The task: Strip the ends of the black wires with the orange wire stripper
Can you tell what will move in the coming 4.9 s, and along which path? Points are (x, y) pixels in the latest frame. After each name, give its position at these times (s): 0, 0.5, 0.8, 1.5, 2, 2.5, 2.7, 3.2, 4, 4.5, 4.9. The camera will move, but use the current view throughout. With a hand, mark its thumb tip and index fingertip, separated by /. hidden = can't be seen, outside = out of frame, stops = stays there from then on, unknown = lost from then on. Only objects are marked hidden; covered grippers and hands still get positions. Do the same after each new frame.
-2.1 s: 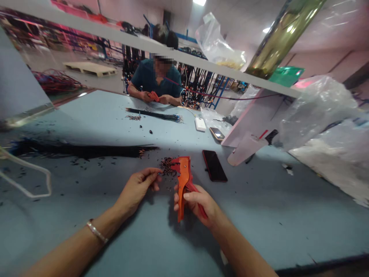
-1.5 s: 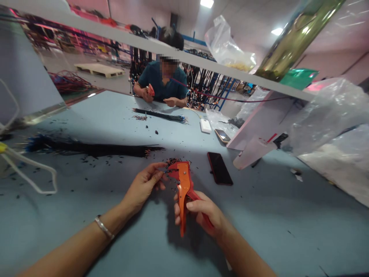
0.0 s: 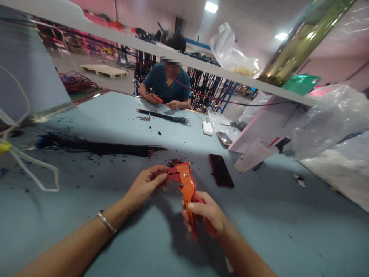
orange wire stripper: (188, 191) (187, 191) (188, 191) (187, 191) (194, 186) (187, 191) (187, 190) (187, 192) (193, 184) (189, 185) (176, 192)
thin black wire: (152, 178) (151, 179) (152, 178) (151, 178) (149, 177) (151, 177) (152, 177) (151, 178) (151, 176) (154, 182) (152, 189)
left hand: (177, 171)/(179, 170) (177, 171)/(175, 176) (177, 172)/(175, 174) (176, 172)/(175, 175) (174, 169)/(172, 171) (175, 171)/(174, 171) (176, 173)/(175, 172) (175, 173)/(174, 173) (175, 170)/(173, 170) (180, 175)/(176, 182) (184, 185)/(181, 185)
right hand: (195, 203)/(191, 203) (195, 207)/(187, 203) (195, 204)/(189, 202) (189, 203)/(191, 206) (198, 204)/(192, 197) (193, 209)/(186, 202) (194, 206)/(186, 202) (191, 205)/(188, 207) (197, 197)/(191, 192) (190, 204)/(190, 201) (189, 205)/(188, 186)

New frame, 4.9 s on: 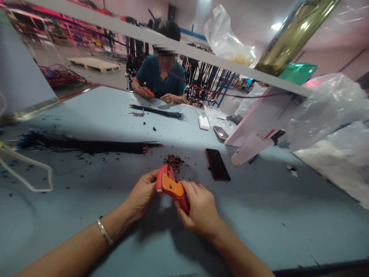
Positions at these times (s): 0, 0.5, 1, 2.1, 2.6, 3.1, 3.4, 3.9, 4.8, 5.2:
orange wire stripper: (172, 189) (173, 188) (176, 186) (172, 188) (171, 188) (179, 181) (193, 176) (191, 179) stops
thin black wire: (147, 187) (148, 188) (152, 186) (147, 189) (148, 190) (153, 183) (148, 177) (142, 173) outside outside
left hand: (180, 182)/(177, 182) (181, 185)/(180, 189) (181, 177)/(178, 184) (180, 186)/(178, 188) (182, 186)/(176, 193) (179, 178)/(176, 185) (174, 168)/(170, 178) (168, 166)/(166, 167) outside (4, 183)/outside
right hand: (186, 201)/(184, 183) (189, 199)/(186, 186) (188, 198)/(188, 195) (188, 199)/(187, 180) (191, 196)/(189, 189) (190, 197)/(189, 191) (201, 184)/(191, 180) stops

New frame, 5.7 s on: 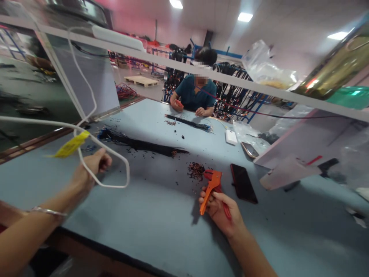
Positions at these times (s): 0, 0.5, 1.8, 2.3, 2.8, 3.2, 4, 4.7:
thin black wire: (105, 161) (141, 155) (139, 156) (139, 155) hidden hidden hidden hidden
thin black wire: hidden hidden hidden hidden hidden (132, 137) (98, 173) (88, 166)
left hand: (111, 148)/(121, 160) (158, 153)/(162, 153) (162, 156)/(162, 156) (158, 151)/(161, 151) unknown

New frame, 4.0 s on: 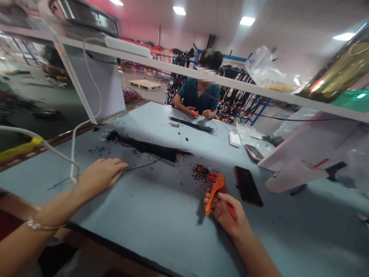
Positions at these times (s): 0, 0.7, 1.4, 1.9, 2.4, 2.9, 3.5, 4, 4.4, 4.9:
orange wire stripper: (217, 189) (216, 189) (217, 189) (216, 189) (217, 189) (218, 189) (216, 188) (218, 184) (232, 183) (241, 179)
thin black wire: (107, 172) (98, 165) (89, 179) (99, 188) (87, 193) (103, 211) (133, 167) (137, 182) (132, 181) (145, 185)
left hand: (129, 169)/(136, 165) (149, 157)/(153, 156) (139, 161)/(141, 164) (155, 169)/(156, 170) (126, 166)/(126, 171) (147, 169)/(147, 171) (174, 179)/(173, 186) (176, 209)/(172, 219) (184, 179)/(186, 185) (200, 176)/(202, 182)
right hand: (223, 193)/(217, 189) (223, 192)/(217, 189) (223, 192)/(217, 189) (223, 192)/(217, 189) (224, 193)/(219, 189) (224, 193)/(220, 189) (224, 192)/(218, 188) (227, 191)/(218, 187) (237, 187)/(231, 183) (249, 186)/(242, 180)

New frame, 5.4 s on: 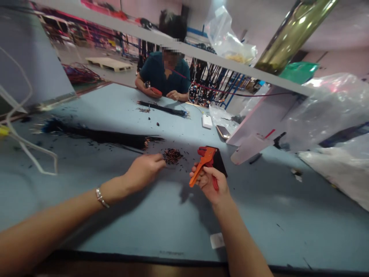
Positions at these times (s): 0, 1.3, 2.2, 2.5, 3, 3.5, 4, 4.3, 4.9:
orange wire stripper: (205, 162) (174, 178) (175, 178) (168, 178) (166, 177) stops
thin black wire: (95, 194) (81, 194) (89, 197) (88, 200) (90, 199) stops
left hand: (164, 164)/(168, 168) (160, 161)/(164, 161) (168, 169)/(167, 176) (174, 171)/(173, 176) (176, 174)/(174, 181) (174, 173)/(175, 175) (174, 175)/(174, 179) (173, 174)/(173, 176) (175, 174)/(177, 176)
right hand: (210, 166)/(205, 163) (182, 192)/(174, 185) (175, 194)/(176, 189) (179, 194)/(178, 177) (181, 193)/(178, 174) (181, 190)/(179, 174) (181, 188)/(180, 172) (182, 188)/(180, 170) (181, 189)/(180, 174)

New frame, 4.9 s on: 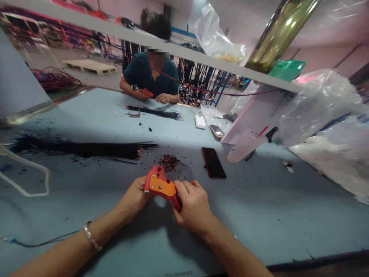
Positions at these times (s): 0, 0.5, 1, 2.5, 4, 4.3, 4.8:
orange wire stripper: (163, 188) (164, 180) (165, 178) (173, 191) (174, 192) stops
thin black wire: (78, 230) (74, 231) (70, 230) (70, 224) stops
left hand: (175, 185)/(177, 187) (173, 178)/(174, 179) (170, 173)/(172, 175) (159, 172)/(159, 175) (161, 173)/(160, 179) (159, 173)/(158, 179) (159, 174)/(157, 180)
right hand: (183, 199)/(179, 183) (182, 193)/(180, 186) (179, 190)/(179, 187) (184, 206)/(173, 200) (181, 214)/(173, 203) (178, 216)/(174, 207) (177, 214)/(175, 211)

